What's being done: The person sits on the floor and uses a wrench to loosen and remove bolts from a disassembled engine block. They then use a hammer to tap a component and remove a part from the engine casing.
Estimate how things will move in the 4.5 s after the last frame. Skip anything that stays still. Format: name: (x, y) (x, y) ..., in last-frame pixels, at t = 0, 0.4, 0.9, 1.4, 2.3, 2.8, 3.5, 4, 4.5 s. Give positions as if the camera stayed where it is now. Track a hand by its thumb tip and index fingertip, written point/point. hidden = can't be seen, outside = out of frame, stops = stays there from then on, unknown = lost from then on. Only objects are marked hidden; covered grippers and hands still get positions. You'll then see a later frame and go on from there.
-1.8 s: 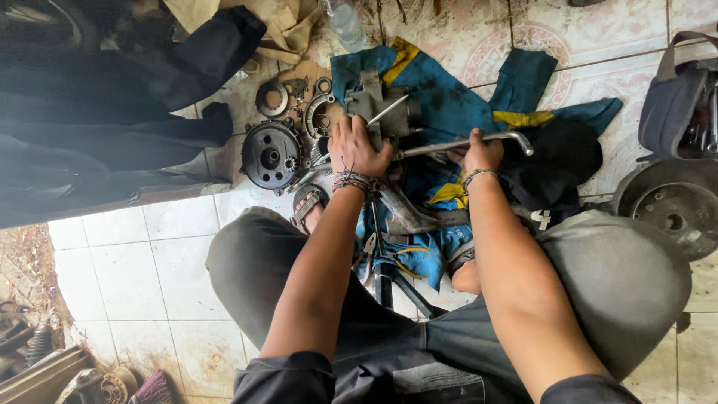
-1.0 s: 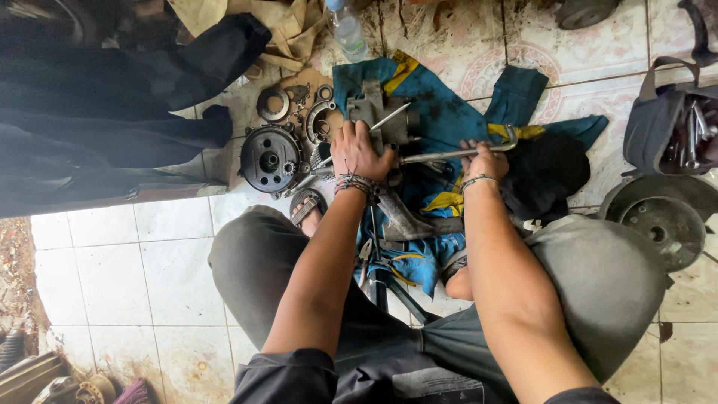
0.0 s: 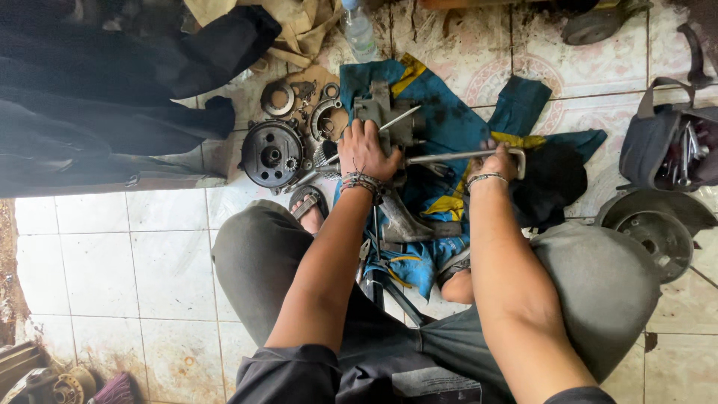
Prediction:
L-shaped socket wrench: (464, 155) (462, 154) (462, 158) (463, 160) (463, 159) (486, 173) (479, 201) (486, 199) (486, 199)
thin steel rod: (388, 125) (389, 125) (389, 125) (389, 126) (390, 128) (387, 125) (324, 130) (292, 154) (306, 146)
grey metal engine casing: (387, 138) (387, 138) (387, 138) (387, 138) (387, 138) (387, 138) (387, 138) (387, 138) (380, 152)
left hand: (394, 152)/(374, 137) (395, 154)/(374, 138) (395, 153)/(375, 138) (395, 154)/(375, 137) (395, 154)/(375, 139) (395, 153)/(373, 138) (340, 154)/(324, 158) (314, 163)/(305, 174) (326, 164)/(321, 168)
right hand: (506, 140)/(503, 144) (513, 143)/(502, 146) (515, 142)/(504, 146) (516, 164)/(501, 150) (510, 154)/(500, 148) (548, 166)/(538, 165) (488, 213)/(500, 207) (473, 153)/(478, 159) (393, 150)/(401, 149)

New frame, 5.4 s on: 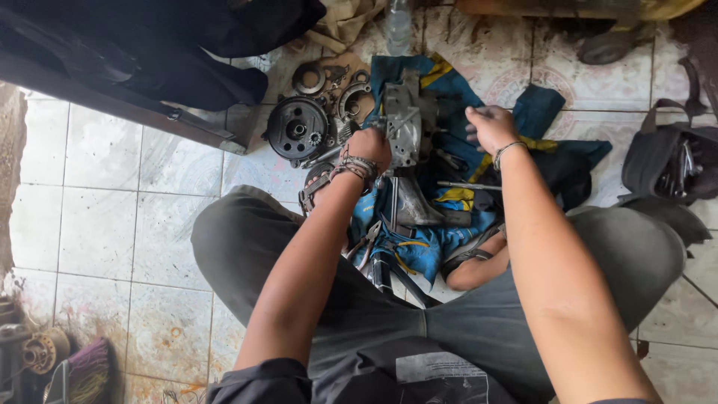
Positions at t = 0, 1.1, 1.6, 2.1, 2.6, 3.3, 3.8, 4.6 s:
thin steel rod: (381, 126) (424, 102) (427, 100) (431, 97) (435, 94) hidden hidden (437, 194)
black-handled screwdriver: hidden hidden hidden hidden hidden hidden (452, 167) (496, 91)
left hand: (383, 141)/(379, 153) (446, 119)/(434, 118) (435, 122)/(424, 122) (444, 131)/(426, 124) (458, 114)/(432, 115) (459, 97)/(446, 105) (440, 141)/(434, 140) (440, 233)/(427, 207)
right hand: (468, 108)/(473, 114) (481, 141)/(485, 144) (475, 147)/(479, 149) (412, 217)/(421, 221) (397, 238)/(400, 238) (459, 180)/(461, 179) (454, 175)/(464, 169) (484, 91)/(504, 89)

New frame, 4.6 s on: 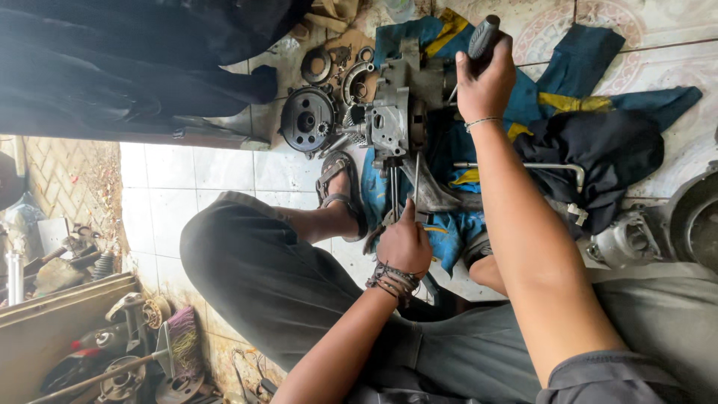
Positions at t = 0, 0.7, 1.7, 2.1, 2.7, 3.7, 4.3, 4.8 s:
thin steel rod: (416, 183) (392, 178) (403, 178) (396, 173) (382, 166) (440, 167) (465, 134) (465, 134)
black-handled screwdriver: (476, 54) (445, 47) (451, 60) (424, 50) (408, 48) (518, 150) (514, 143) (514, 143)
round riveted metal rotor: (417, 126) (417, 126) (417, 126) (417, 126) (417, 126) (417, 126) (433, 118) (468, 123)
left hand: (419, 225)/(409, 197) (414, 219)/(411, 205) (436, 214)/(435, 213) (436, 212)/(446, 214) (432, 206)/(439, 226) (457, 203)/(454, 210) (446, 197)/(443, 204) (450, 195)/(446, 198)
right hand: (461, 56)/(485, 51) (435, 50)/(449, 41) (447, 59)/(459, 46) (419, 51)/(429, 41) (401, 59)/(411, 37) (510, 144)/(531, 143) (413, 109)/(432, 109) (465, 100)/(476, 107)

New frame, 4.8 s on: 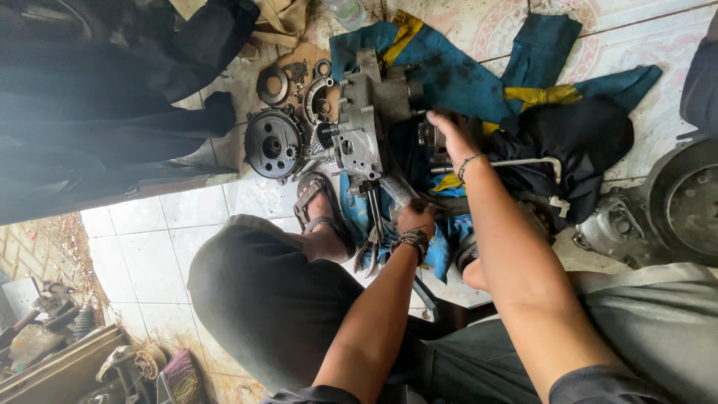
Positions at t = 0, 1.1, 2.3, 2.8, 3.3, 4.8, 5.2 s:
grey metal engine casing: (370, 123) (371, 117) (338, 126) (324, 126) (315, 124) (316, 127) (310, 124)
round riveted metal rotor: (435, 132) (460, 135) (455, 148) stops
left hand: (428, 204)/(425, 205) (373, 178)/(322, 136) (331, 184)/(286, 150) (334, 187)/(288, 154) (334, 187)/(287, 153) (334, 186)/(286, 154) (347, 180)/(296, 146)
right hand: (428, 109)/(441, 111) (434, 148)/(474, 123) (380, 146)/(387, 118) (342, 170)/(337, 159) (337, 169)/(336, 157) (344, 166)/(346, 147) (353, 160)/(360, 156)

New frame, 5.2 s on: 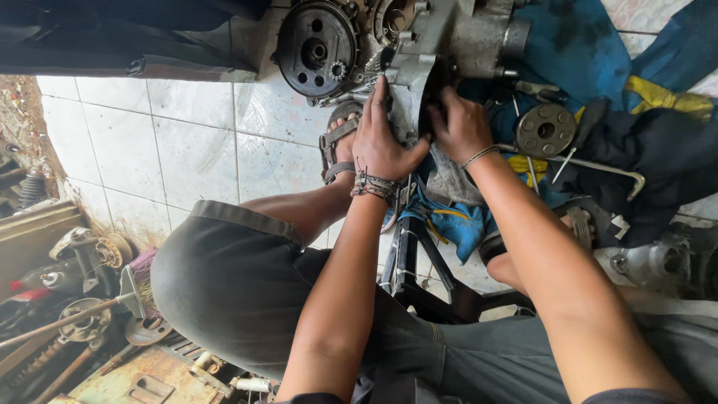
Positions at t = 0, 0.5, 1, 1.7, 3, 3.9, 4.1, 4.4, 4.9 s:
grey metal engine casing: (432, 56) (434, 67) (427, 72) (432, 69) (427, 71) (436, 77) (440, 75) (435, 78) (435, 78)
left hand: (427, 138)/(380, 73) (422, 132)/(376, 77) (422, 131)/(375, 74) (420, 125)/(375, 75) (429, 125)/(375, 76) (444, 128)/(390, 75) (445, 127)/(391, 75) (435, 126)/(370, 82) (430, 125)/(376, 95)
right hand: (430, 110)/(439, 107) (422, 96)/(432, 119) (435, 117)/(431, 112) (414, 113)/(416, 108) (421, 114)/(424, 108) (458, 103)/(453, 118) (484, 95)/(465, 104) (484, 96)/(472, 102) (431, 118)/(439, 101)

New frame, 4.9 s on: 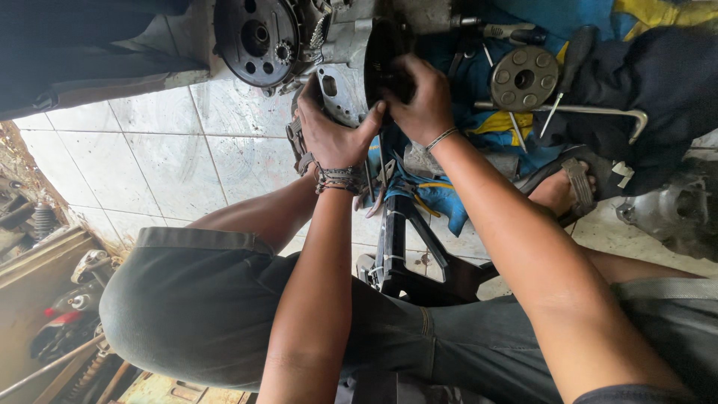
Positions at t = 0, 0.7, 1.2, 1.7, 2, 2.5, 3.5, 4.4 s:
grey metal engine casing: (375, 45) (375, 42) (366, 46) (374, 51) (368, 44) (451, 42) (494, 50) (481, 32)
left hand: (379, 101)/(314, 77) (372, 102)/(307, 72) (348, 108)/(308, 93) (361, 105)/(300, 87) (354, 109)/(306, 88) (399, 113)/(359, 55) (421, 45)/outside (421, 10)/outside
right hand: (383, 91)/(389, 70) (392, 92)/(397, 73) (404, 88)/(402, 76) (404, 142)/(440, 121) (396, 159)/(438, 140) (401, 168)/(444, 165) (385, 136)/(404, 141) (485, 57)/(492, 42)

